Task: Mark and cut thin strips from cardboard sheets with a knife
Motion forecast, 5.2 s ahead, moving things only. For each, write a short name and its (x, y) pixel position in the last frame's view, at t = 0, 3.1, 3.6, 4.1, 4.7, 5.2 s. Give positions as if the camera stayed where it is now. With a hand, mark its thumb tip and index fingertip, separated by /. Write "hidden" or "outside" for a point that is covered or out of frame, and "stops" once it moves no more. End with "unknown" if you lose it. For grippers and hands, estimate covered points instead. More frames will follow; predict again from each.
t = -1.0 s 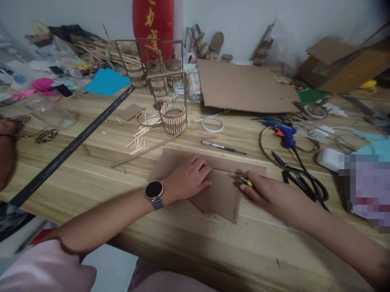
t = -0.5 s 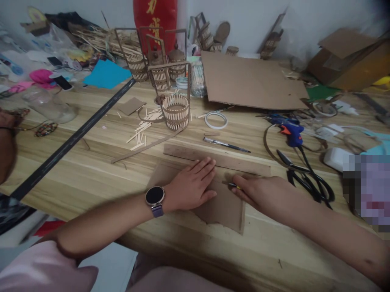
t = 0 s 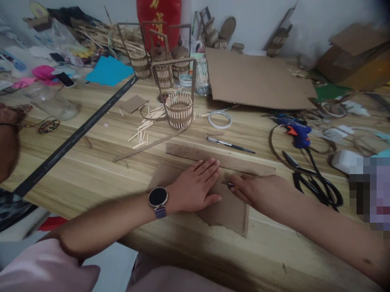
yellow and black utility knife: (238, 187) hidden (271, 220) (299, 238) (254, 249) (252, 238)
left hand: (222, 199)/(219, 170) (192, 207)/(192, 213) (200, 213)/(190, 214) (191, 210)/(199, 217) (222, 213)/(213, 218) (216, 207)/(210, 215)

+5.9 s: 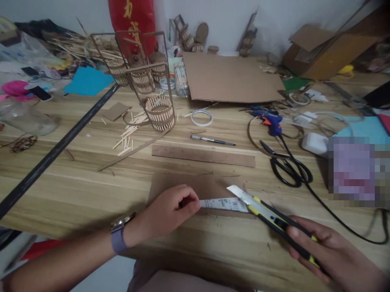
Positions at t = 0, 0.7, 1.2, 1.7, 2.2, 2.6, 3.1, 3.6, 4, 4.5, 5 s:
yellow and black utility knife: (275, 221) (302, 202) (268, 195) (269, 199) (259, 180) (254, 178) (254, 181) (254, 185) (252, 175) (252, 178) (250, 177)
cardboard piece with white label: (201, 191) (201, 170) (196, 173) (197, 173) (192, 169) (192, 170) (193, 169) (193, 170) (190, 184) stops
left hand: (200, 203)/(196, 209) (197, 191)/(198, 198) (198, 189)/(195, 190) (200, 193)/(199, 181) (199, 185)/(196, 166) (200, 187)/(213, 178) (201, 185)/(213, 176) (202, 186)/(214, 177) (208, 193)/(216, 178) stops
right hand: (277, 221)/(279, 241) (312, 208)/(297, 206) (275, 199)/(257, 184) (275, 208)/(261, 186) (267, 193)/(256, 175) (261, 190)/(252, 174) (262, 193)/(253, 177) (261, 199)/(254, 181) (259, 184)/(250, 170) (258, 188)/(250, 172) (256, 187)/(249, 172)

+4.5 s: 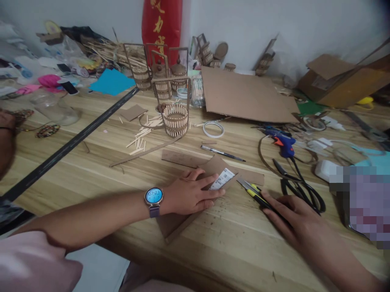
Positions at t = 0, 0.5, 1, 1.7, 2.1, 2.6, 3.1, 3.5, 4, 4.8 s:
yellow and black utility knife: (258, 197) (257, 196) (258, 199) (255, 199) (248, 186) (250, 190) (248, 197) (248, 202) (243, 205) (242, 212)
cardboard piece with white label: (196, 195) (196, 197) (194, 197) (197, 200) (191, 201) stops
left hand: (212, 204)/(222, 192) (212, 206)/(224, 194) (212, 206)/(224, 195) (214, 204)/(223, 192) (212, 206)/(228, 170) (211, 205)/(233, 170) (211, 205)/(234, 172) (211, 205)/(233, 173) (212, 205)/(233, 173) (209, 212)/(225, 184)
right hand: (265, 208)/(257, 191) (263, 207)/(256, 190) (263, 209)/(258, 193) (258, 206)/(252, 190) (254, 195)/(246, 183) (254, 199)/(247, 185) (254, 206)/(246, 190) (254, 209)/(247, 193) (252, 217)/(244, 200) (250, 224)/(243, 204)

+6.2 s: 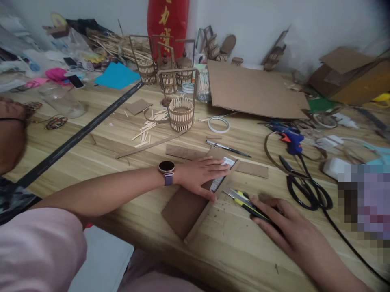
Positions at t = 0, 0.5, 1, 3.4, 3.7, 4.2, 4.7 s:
yellow and black utility knife: (252, 208) (281, 214) (280, 208) (237, 206) (227, 204) (250, 213) (275, 222)
cardboard piece with white label: (198, 191) (202, 185) (210, 176) (230, 200) (228, 196) (228, 196) (232, 199)
left hand: (216, 200)/(228, 172) (207, 204)/(205, 200) (194, 196)/(198, 196) (183, 195)/(186, 197) (182, 194)/(184, 199) (183, 195)/(186, 197) (181, 195)/(188, 194)
right hand: (258, 218)/(248, 197) (284, 227)/(278, 200) (267, 204)/(263, 197) (230, 207)/(228, 206) (223, 206)/(221, 205) unknown

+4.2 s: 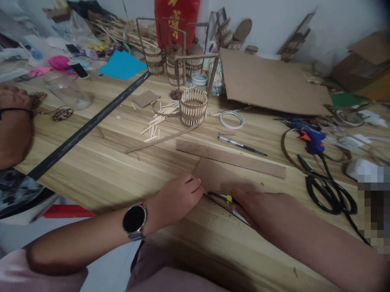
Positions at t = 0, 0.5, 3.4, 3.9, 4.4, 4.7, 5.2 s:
yellow and black utility knife: (267, 214) (294, 225) hidden (273, 160) (279, 171) (294, 178) (294, 178)
cardboard piece with white label: (240, 195) (245, 198) (239, 187) (249, 190) stops
thin cardboard strip: hidden hidden hidden (243, 216) (243, 137) (292, 147) (262, 151)
left hand: (195, 193)/(197, 195) (192, 193)/(199, 192) (187, 185)/(187, 186) (185, 185)/(181, 192) (203, 164)/(190, 173) (246, 188)/(228, 195) (261, 202)/(244, 199)

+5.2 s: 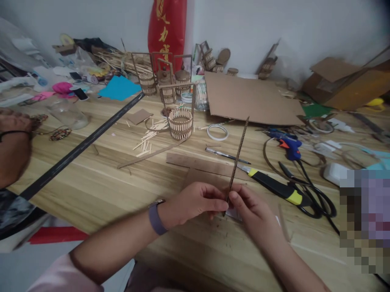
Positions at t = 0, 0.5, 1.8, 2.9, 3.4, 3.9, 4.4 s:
thin cardboard strip: (237, 161) (214, 163) (238, 181) (240, 170) (234, 166) (224, 161) (219, 161)
left hand: (237, 208)/(226, 207) (228, 192)/(215, 195) (228, 193)/(218, 210) (216, 208)/(214, 214) (214, 211)/(213, 216) (218, 212)/(212, 217) (215, 212)/(210, 219)
right hand: (227, 189)/(225, 198) (221, 205)/(219, 207) (221, 203)/(221, 210) (224, 204)/(224, 208) (222, 208)/(221, 210) (223, 207)/(221, 207) (225, 205)/(222, 209)

